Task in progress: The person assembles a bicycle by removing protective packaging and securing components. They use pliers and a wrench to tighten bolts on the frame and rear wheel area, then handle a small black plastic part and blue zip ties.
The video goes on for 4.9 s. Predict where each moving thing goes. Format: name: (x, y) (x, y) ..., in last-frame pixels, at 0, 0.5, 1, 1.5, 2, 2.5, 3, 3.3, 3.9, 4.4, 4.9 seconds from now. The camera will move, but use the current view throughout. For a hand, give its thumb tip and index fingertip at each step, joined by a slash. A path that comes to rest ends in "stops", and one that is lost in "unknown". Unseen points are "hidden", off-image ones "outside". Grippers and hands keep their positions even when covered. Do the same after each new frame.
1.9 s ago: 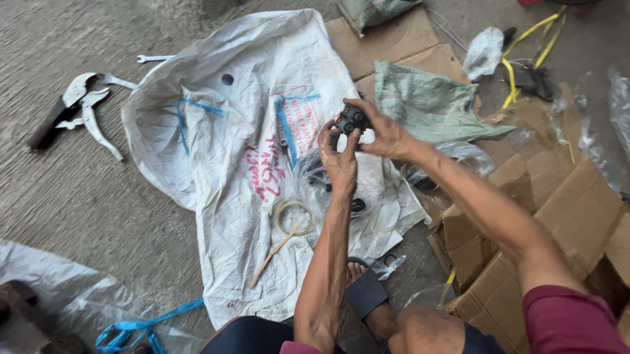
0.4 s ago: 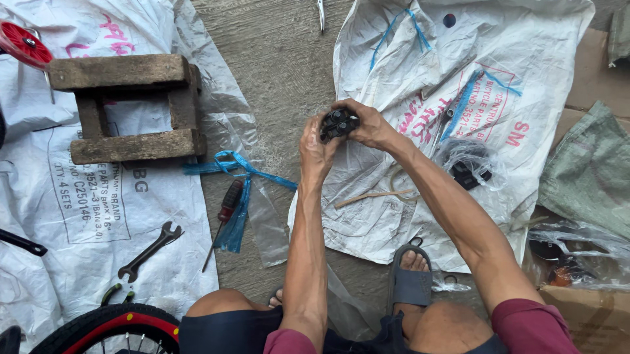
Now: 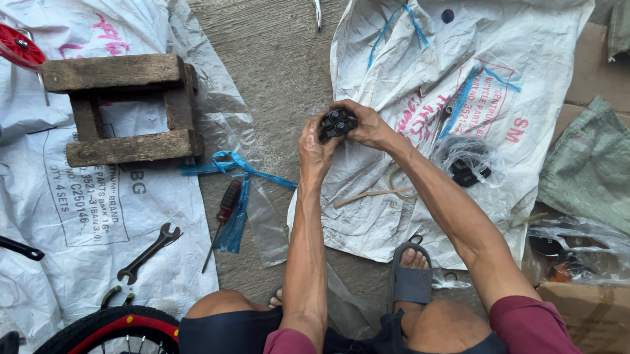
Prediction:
pair of black bicycle pedals: (337, 123) (340, 128) (339, 127) (353, 173) (354, 172) stops
narrow blue plastic tie strip: (404, 10) (404, 10) (404, 10) (404, 10) (406, 7) (503, 75) (425, 143) (428, 167) (449, 147) (458, 154) (451, 157)
wide blue plastic tie strip: (470, 81) (470, 81) (470, 81) (455, 76) (445, 66) (507, 88) (479, 75) stops
left hand: (341, 135)/(325, 111) (341, 141)/(330, 116) (335, 132)/(322, 112) (350, 168)/(332, 155) (338, 162)/(320, 145) (477, 84)/(484, 55) (431, 126)/(428, 131) (426, 152)/(420, 154) (435, 146)/(431, 135) (440, 148)/(434, 144) (434, 146)/(430, 139)
right hand: (338, 136)/(330, 107) (334, 138)/(331, 112) (368, 145)/(366, 106) (442, 74)/(455, 75) (410, 22)/(412, 20) (519, 87)/(510, 81) (455, 129)/(450, 113) (427, 134)/(425, 129) (427, 156)/(423, 154) (444, 142)/(439, 132) (445, 133)/(435, 131)

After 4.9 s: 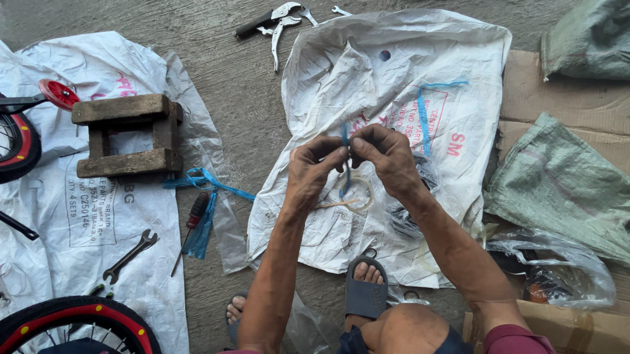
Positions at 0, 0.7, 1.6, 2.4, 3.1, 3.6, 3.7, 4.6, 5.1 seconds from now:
pair of black bicycle pedals: (304, 181) (304, 181) (304, 181) (304, 181) (301, 192) (303, 177) (296, 177) (302, 187) (329, 207)
narrow blue plastic tie strip: (346, 155) (351, 152) (342, 131) (292, 92) (288, 120) stops
left hand: (345, 151)/(345, 147) (345, 149)/(345, 141) (327, 128)/(331, 130) (276, 97)/(256, 82) (308, 193)/(299, 183) (302, 172)/(303, 165) (295, 169)/(295, 166) (329, 199)/(292, 165) (345, 222)/(326, 168)
right hand: (357, 142)/(351, 141) (352, 142)/(352, 142) (365, 123)/(359, 123) (517, 158)/(538, 143) (328, 177)/(326, 176) (338, 177)/(337, 176) (345, 176)/(345, 175) (330, 185)/(330, 153) (366, 198)/(358, 169)

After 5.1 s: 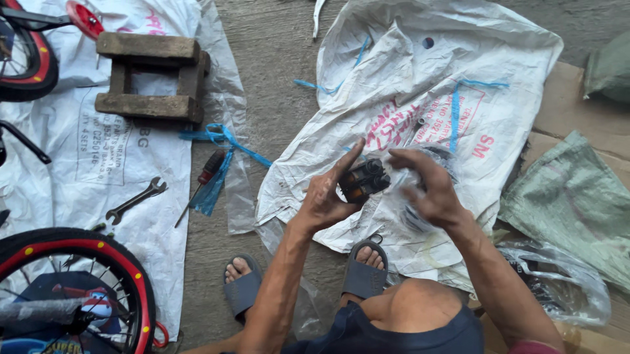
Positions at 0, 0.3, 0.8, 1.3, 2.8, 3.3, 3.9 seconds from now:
pair of black bicycle pedals: (363, 181) (368, 193) (366, 175) (374, 179) (352, 165) (293, 109) (200, 99)
thin torn blue plastic strand: hidden hidden (368, 192) (363, 208) (342, 178) (265, 113) (190, 98)
left hand: (365, 202)/(361, 143) (363, 217)/(370, 143) (353, 173)/(358, 155) (358, 165)/(369, 158) (337, 158)/(333, 140) (242, 102)/(239, 102) (95, 34)/(111, 39)
right hand: (394, 181)/(392, 150) (377, 158)/(369, 160) (389, 148)/(385, 144) (376, 173)/(374, 162) (364, 156)/(370, 129) (303, 95)/(311, 62) (208, 82)/(216, 63)

